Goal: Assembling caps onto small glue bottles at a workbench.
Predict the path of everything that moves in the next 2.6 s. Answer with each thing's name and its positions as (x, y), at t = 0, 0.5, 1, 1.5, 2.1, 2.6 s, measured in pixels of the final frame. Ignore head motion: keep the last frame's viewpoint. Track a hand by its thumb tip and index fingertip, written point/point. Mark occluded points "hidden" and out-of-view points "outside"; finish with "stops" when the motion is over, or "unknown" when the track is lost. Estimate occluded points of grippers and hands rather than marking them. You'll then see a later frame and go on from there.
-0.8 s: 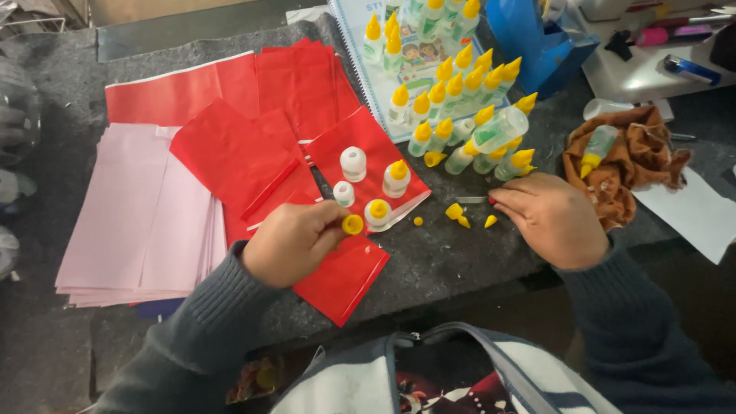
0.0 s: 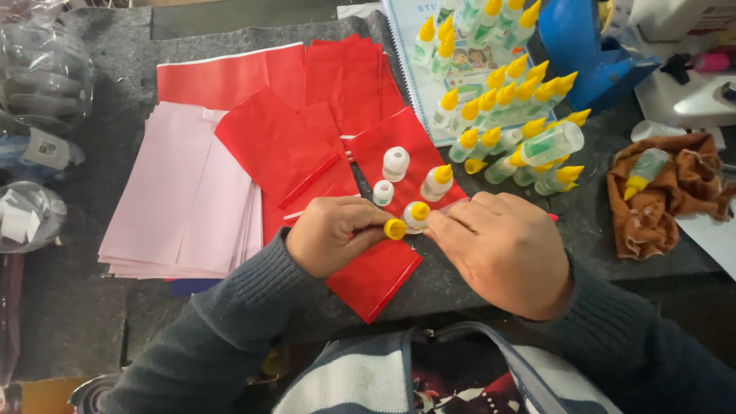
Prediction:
right hand: (431, 240)/(428, 219) (433, 239)/(434, 227) (423, 237)/(433, 233) (400, 230)/(431, 229) (407, 231)/(427, 231) (403, 228)/(436, 234)

